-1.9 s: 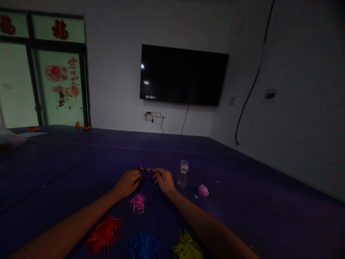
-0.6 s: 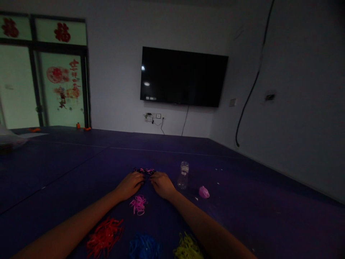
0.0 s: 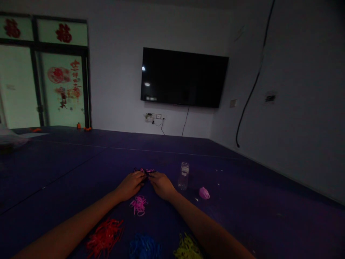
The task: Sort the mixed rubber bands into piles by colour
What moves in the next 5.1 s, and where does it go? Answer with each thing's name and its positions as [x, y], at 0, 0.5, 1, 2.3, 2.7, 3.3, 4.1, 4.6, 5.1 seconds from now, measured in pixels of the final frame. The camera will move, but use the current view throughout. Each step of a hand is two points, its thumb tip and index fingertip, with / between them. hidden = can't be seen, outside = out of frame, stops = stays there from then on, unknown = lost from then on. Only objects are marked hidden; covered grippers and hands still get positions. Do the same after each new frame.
left hand: [141, 185]/[148, 179] [142, 185]/[148, 183] [142, 185]/[149, 184] [143, 185]/[149, 183] [143, 184]/[148, 181] [141, 182]/[144, 183] [144, 185]/[142, 189] [147, 188]/[145, 196] [140, 175]/[140, 181]
right hand: [151, 183]/[147, 182] [150, 185]/[147, 185] [151, 184]/[147, 181] [159, 175]/[157, 181] [158, 177]/[156, 182] [159, 175]/[157, 180] [155, 177]/[155, 182] [157, 176]/[154, 180] [148, 183]/[144, 192]

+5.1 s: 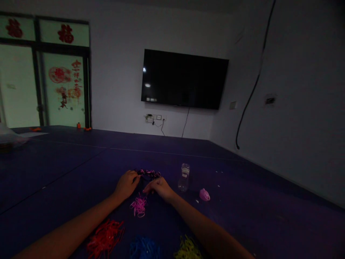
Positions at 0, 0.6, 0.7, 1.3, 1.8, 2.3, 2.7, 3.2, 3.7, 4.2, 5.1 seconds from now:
left hand: [140, 176]/[140, 182] [139, 177]/[140, 181] [140, 178]/[141, 182] [138, 182]/[143, 182] [138, 180]/[142, 182] [138, 181]/[142, 182] [138, 181]/[142, 182] [138, 181]/[143, 181] [138, 184]/[149, 179] [139, 183]/[148, 178] [136, 181]/[138, 184]
right hand: [148, 184]/[144, 193] [143, 185]/[140, 198] [147, 178]/[142, 188] [156, 177]/[152, 182] [156, 179]/[152, 184] [153, 178]/[149, 183] [153, 179]/[151, 184] [154, 174]/[149, 178] [151, 177]/[145, 180] [151, 176]/[147, 181] [161, 171]/[159, 177]

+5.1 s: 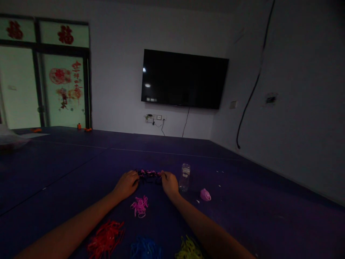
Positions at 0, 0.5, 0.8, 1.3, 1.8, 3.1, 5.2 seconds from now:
left hand: [137, 181]/[139, 184] [139, 183]/[139, 186] [139, 182]/[139, 186] [139, 182]/[140, 186] [138, 181]/[138, 187] [138, 186]/[149, 184] [134, 180]/[138, 180]
right hand: [162, 171]/[159, 177] [162, 172]/[158, 177] [161, 172]/[157, 177] [159, 176]/[159, 181] [160, 172]/[157, 180] [149, 187]/[141, 183] [149, 187]/[147, 192]

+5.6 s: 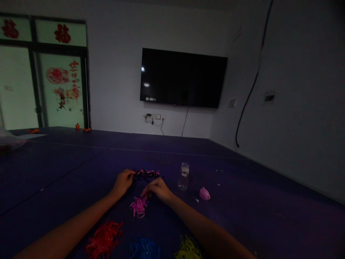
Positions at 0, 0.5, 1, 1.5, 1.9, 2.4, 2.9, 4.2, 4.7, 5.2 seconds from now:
left hand: [132, 175]/[137, 175] [135, 174]/[140, 174] [137, 179]/[142, 177] [140, 178]/[146, 175] [139, 185]/[149, 182] [139, 186]/[150, 180] [139, 186]/[150, 180] [140, 185]/[147, 181] [143, 187]/[149, 183] [144, 187]/[150, 182]
right hand: [146, 188]/[143, 197] [141, 196]/[144, 194] [153, 174]/[153, 183] [154, 175]/[151, 179] [150, 180]/[145, 179] [151, 181]/[144, 180] [152, 182]/[144, 181] [153, 184]/[150, 187] [152, 185]/[149, 187] [153, 181]/[147, 183]

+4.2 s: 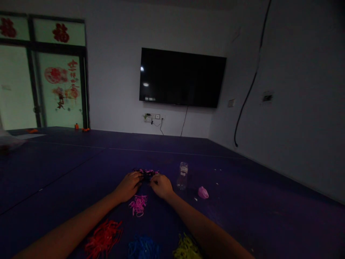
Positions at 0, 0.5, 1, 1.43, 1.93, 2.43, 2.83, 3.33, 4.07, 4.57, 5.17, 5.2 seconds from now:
left hand: [140, 184]/[146, 181] [143, 187]/[149, 183] [143, 186]/[150, 181] [132, 175]/[136, 175] [127, 177]/[132, 177] [129, 176]/[134, 174] [134, 175]/[140, 173] [136, 181]/[142, 179] [136, 181]/[142, 180] unknown
right hand: [152, 183]/[149, 187] [152, 184]/[148, 186] [152, 181]/[146, 182] [147, 191]/[141, 197] [159, 176]/[154, 176] [164, 176]/[159, 172] [160, 177]/[156, 171] [159, 179]/[154, 177] [159, 178]/[154, 175] [156, 179]/[153, 175] [157, 177]/[152, 176] [158, 176]/[152, 176]

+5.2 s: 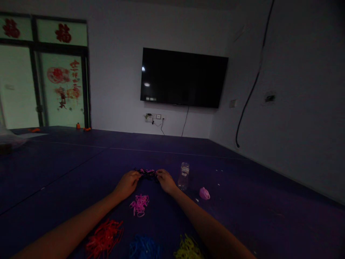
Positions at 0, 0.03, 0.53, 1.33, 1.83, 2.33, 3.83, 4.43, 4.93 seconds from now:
left hand: [138, 179]/[144, 179] [138, 179]/[144, 179] [139, 180]/[140, 180] [140, 180]/[139, 179] [139, 193]/[139, 188] [141, 191]/[142, 187] [135, 179]/[140, 176] stops
right hand: [158, 176]/[153, 176] [158, 176]/[153, 175] [148, 188]/[141, 194] [143, 194]/[137, 197] [146, 189]/[140, 191] [162, 176]/[155, 169] [156, 178]/[156, 176] stops

